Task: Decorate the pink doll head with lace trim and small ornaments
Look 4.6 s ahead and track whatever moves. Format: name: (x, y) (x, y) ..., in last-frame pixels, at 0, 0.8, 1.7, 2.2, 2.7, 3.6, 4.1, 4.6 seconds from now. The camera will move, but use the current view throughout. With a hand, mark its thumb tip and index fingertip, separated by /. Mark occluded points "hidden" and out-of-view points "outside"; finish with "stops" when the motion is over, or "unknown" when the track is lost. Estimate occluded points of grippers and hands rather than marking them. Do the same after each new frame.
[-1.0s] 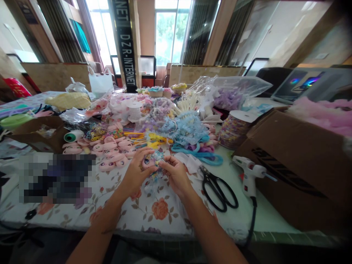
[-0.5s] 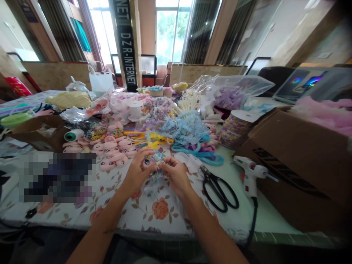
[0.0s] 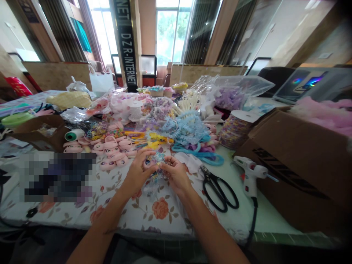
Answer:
pink doll head with blue lace trim: (153, 162) (154, 162) (153, 159) (152, 158) (153, 160) (153, 159) (153, 167) (126, 172)
left hand: (158, 164)/(156, 154) (159, 164)/(156, 153) (159, 161)/(149, 145) (159, 162)/(151, 146) (160, 163)/(151, 147) (159, 162)/(150, 147) (137, 155)/(136, 145) (122, 171)/(121, 158)
right hand: (160, 163)/(165, 160) (160, 163)/(166, 157) (162, 159)/(168, 154) (162, 161)/(167, 155) (162, 161)/(168, 156) (162, 161)/(166, 155) (162, 159)/(164, 153) (187, 157)/(183, 157)

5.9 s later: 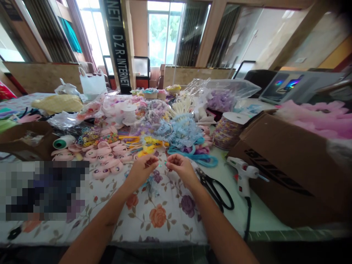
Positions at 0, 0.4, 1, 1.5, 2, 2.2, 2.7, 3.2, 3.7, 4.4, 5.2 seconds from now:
left hand: (159, 162)/(160, 160) (160, 169)/(160, 170) (123, 146)/(122, 149) (129, 149)/(127, 151) (140, 154)/(138, 156) (133, 152)/(131, 152) (135, 152)/(133, 152) (142, 156)/(140, 156) (156, 164)/(154, 164) (158, 168)/(158, 169) (157, 168)/(157, 169)
right hand: (164, 162)/(168, 161) (161, 169)/(159, 163) unknown

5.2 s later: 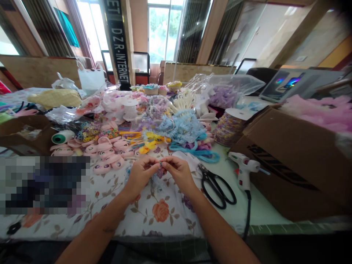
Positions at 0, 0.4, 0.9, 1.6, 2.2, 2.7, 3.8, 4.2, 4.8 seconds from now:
white hot glue gun: (245, 166) (245, 166) (245, 166) (245, 166) (245, 166) (258, 174) (187, 189) stops
left hand: (160, 163)/(160, 164) (158, 161)/(157, 164) (157, 159)/(154, 161) (162, 165)/(161, 167) (158, 161)/(157, 165) (155, 158)/(153, 161) (157, 162)/(156, 164) stops
right hand: (162, 162)/(161, 162) (165, 161)/(164, 156) (166, 164)/(162, 165) (163, 161)/(164, 166) (256, 182)/(258, 178) (241, 176)/(242, 181) (173, 197)/(173, 203) stops

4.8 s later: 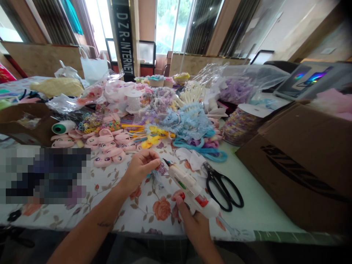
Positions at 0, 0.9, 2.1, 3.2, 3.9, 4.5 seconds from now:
white hot glue gun: (192, 190) (193, 186) (253, 163) stops
small teal bead ornament: (169, 163) (169, 163) (169, 163) (163, 159) (162, 157) (162, 157)
left hand: (161, 159)/(159, 161) (163, 162)/(160, 164) (153, 151)/(151, 152) (160, 155)/(159, 157) stops
right hand: (176, 197)/(175, 204) (180, 192)/(177, 191) (180, 168)/(177, 168) (165, 156)/(166, 160) stops

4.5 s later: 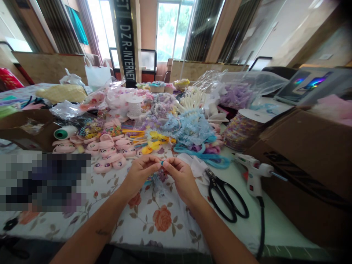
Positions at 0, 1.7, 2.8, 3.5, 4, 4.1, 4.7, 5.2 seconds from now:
white hot glue gun: (255, 169) (274, 175) (187, 188) (188, 188) (187, 188) (188, 188) (187, 185) (193, 211)
small teal bead ornament: (162, 163) (154, 155) (158, 160) (159, 161) (158, 161) (159, 160) (157, 161) (152, 173)
left hand: (161, 164)/(161, 163) (153, 155)/(152, 158) (156, 161)/(157, 163) (156, 161)/(157, 163) (156, 161)/(156, 163) (156, 161)/(156, 162) (155, 160)/(158, 162) (142, 194)/(149, 183)
right hand: (164, 161)/(165, 166) (248, 182)/(253, 188) (174, 193)/(174, 201) (175, 193)/(175, 203) (174, 194)/(175, 204) (175, 194)/(176, 205) (176, 192)/(174, 192) (181, 217)/(177, 221)

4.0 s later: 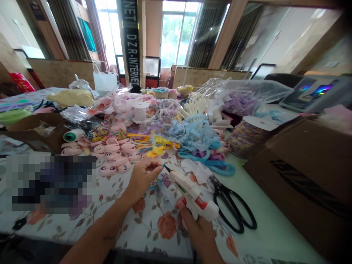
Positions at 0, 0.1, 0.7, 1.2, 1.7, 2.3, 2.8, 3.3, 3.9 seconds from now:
white hot glue gun: (193, 195) (194, 195) (193, 192) (199, 219) (198, 226) (196, 227) stops
small teal bead ornament: (163, 166) (164, 166) (162, 166) (157, 178) (159, 186) stops
left hand: (162, 166)/(161, 168) (162, 166)/(161, 168) (161, 165)/(163, 168) (146, 199)/(153, 188) (148, 194)/(159, 195) (151, 192)/(161, 195) (146, 196)/(161, 197) (148, 193)/(164, 205) (147, 192)/(163, 204)
right hand: (180, 201)/(180, 211) (180, 201)/(180, 212) (181, 198)/(178, 198) (187, 224)/(182, 229) (186, 233)/(183, 241) (185, 233)/(184, 245) (184, 232)/(184, 249) (184, 232)/(183, 244) (183, 233)/(179, 233)

